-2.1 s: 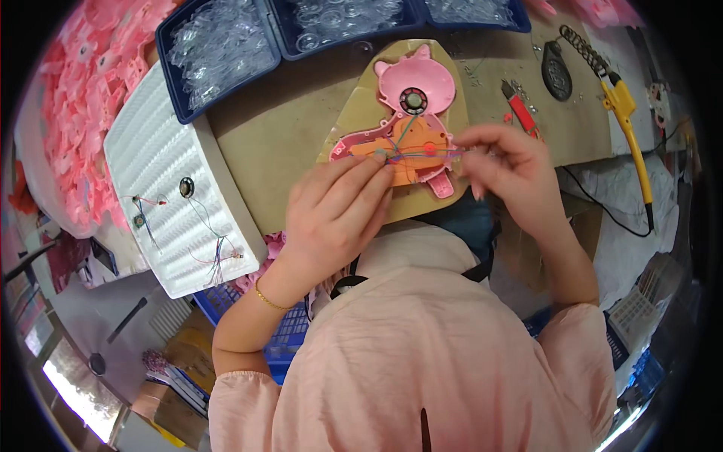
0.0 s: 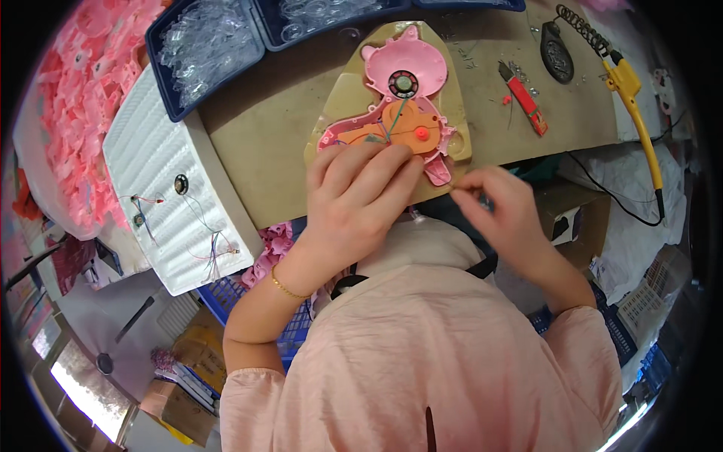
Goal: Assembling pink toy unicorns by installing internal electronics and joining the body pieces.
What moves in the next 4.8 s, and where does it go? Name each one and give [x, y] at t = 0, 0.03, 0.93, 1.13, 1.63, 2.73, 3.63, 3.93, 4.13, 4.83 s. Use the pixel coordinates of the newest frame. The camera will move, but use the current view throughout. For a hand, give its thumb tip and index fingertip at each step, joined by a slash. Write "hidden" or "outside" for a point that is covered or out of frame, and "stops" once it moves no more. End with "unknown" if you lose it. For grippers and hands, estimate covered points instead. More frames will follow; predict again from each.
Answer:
pink unicorn shell half with eye and legs: hidden hidden hidden hidden hidden [106, 106] [160, 159] [162, 149] [157, 157] [166, 168]
small clear plastic dome: hidden hidden hidden hidden hidden hidden [418, 43] [504, 134] [496, 142] [453, 148]
left hand: [397, 188]/[413, 158] [395, 188]/[412, 159] [399, 191]/[408, 165] [397, 195]/[406, 169] [407, 185]/[411, 164] [126, 84]/[100, 86] [171, 230]/[179, 219] [172, 181]/[149, 141] [156, 195]/[138, 153] [147, 210]/[164, 151]
right hand: [459, 193]/[465, 186] [462, 193]/[466, 186] [461, 144]/[456, 133] [461, 143]/[456, 132] [456, 130]/[454, 116] [316, 17]/outside [417, 55]/[398, 26] [499, 153]/[503, 112] [492, 165]/[494, 129] [464, 171]/[465, 138]

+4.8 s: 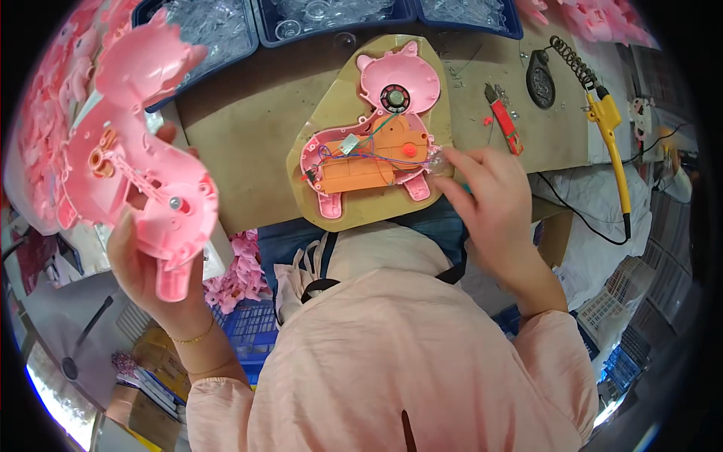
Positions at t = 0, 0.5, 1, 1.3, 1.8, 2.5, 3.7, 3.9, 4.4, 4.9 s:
pink unicorn shell half with eye and legs: [138, 164] [225, 155] [301, 127] [320, 121] [351, 127] [352, 130] [350, 133] [351, 131] [352, 121] [464, 156]
left hand: [115, 212]/[134, 143] [231, 205]/[225, 135] [286, 155]/[295, 121] [336, 169]/[318, 132] [356, 180]/[337, 151] [362, 179]/[348, 157] [362, 178]/[346, 150] [361, 178]/[343, 146] [362, 167]/[344, 140] [375, 164]/[411, 128]
right hand: [443, 185]/[450, 153] [432, 154]/[435, 144] [384, 208]/[378, 180] [401, 174]/[397, 158] [399, 175]/[396, 160] [383, 170]/[384, 158] [381, 170]/[396, 165] [384, 165]/[398, 162] [379, 148]/[392, 149] [439, 121]/[400, 74]

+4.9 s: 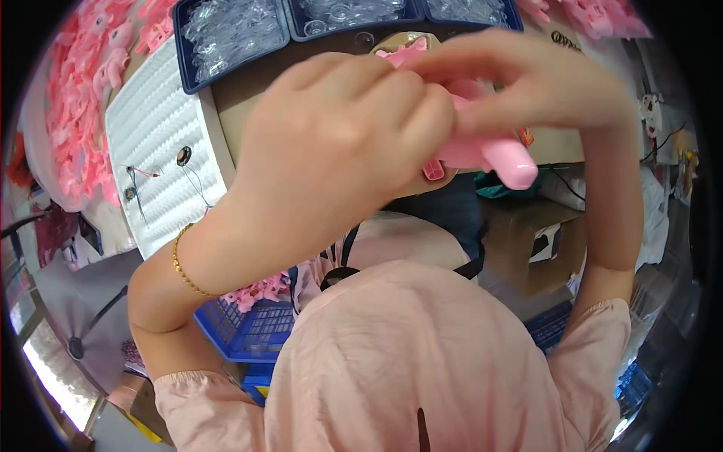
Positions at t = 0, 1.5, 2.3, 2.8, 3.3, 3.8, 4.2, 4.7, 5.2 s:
pink unicorn shell half with eye and legs: [469, 130] [424, 119] [365, 126] [368, 129] [373, 129] [369, 127] [372, 127] [371, 126] [377, 126]
small clear plastic dome: hidden hidden [446, 142] [448, 139] [464, 138] [480, 136] [450, 140] [469, 147] [449, 143]
left hand: [390, 135]/[420, 102] [382, 191]/[407, 156] [370, 192]/[408, 155] [367, 194]/[407, 160] [376, 196]/[408, 159] [370, 192]/[409, 158] [367, 190]/[411, 157] [372, 190]/[411, 155] [379, 191]/[412, 154]
right hand: [442, 95]/[410, 60] [396, 122]/[421, 128] [450, 153]/[450, 128] [478, 133]/[470, 127] [453, 135]/[450, 122] [481, 147]/[476, 118] [465, 178]/[451, 140] [468, 162]/[473, 132] [456, 164]/[463, 137]

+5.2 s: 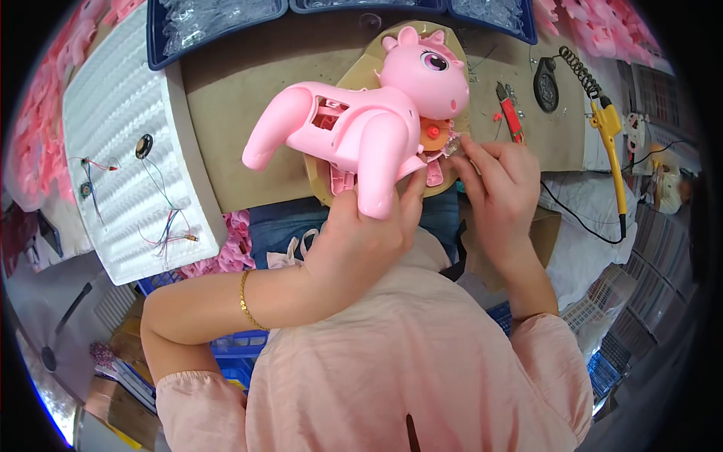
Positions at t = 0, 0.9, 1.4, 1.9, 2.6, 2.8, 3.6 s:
pink unicorn shell half with eye and legs: [375, 119] [441, 109] [399, 123] [393, 123] [421, 106] [418, 102] [424, 104]
left hand: [372, 192]/[412, 153] [392, 187]/[414, 151] [367, 227]/[389, 201] [329, 169]/[328, 132] [389, 170]/[428, 104] [389, 170]/[424, 103] [424, 174]/[435, 116]
right hand: [455, 166]/[467, 140] [446, 154]/[420, 87] [438, 164]/[379, 95] [434, 158]/[374, 97] [421, 187]/[414, 204] [448, 175]/[440, 184] [411, 20]/[417, 11]

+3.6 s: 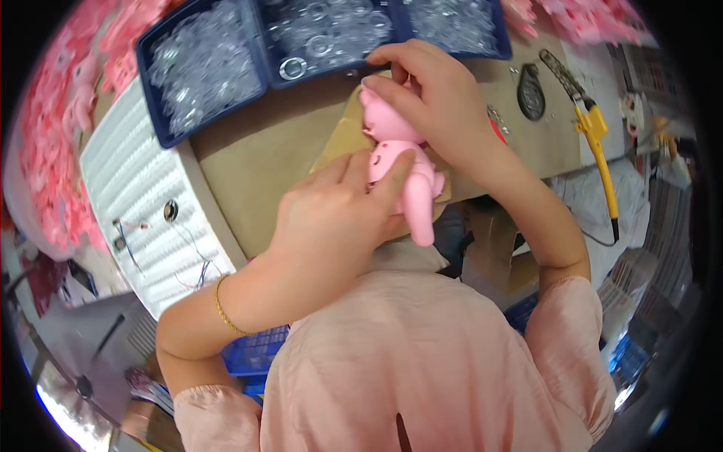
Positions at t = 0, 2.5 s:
left hand: [406, 219]/[409, 167] [422, 184]/[405, 123]

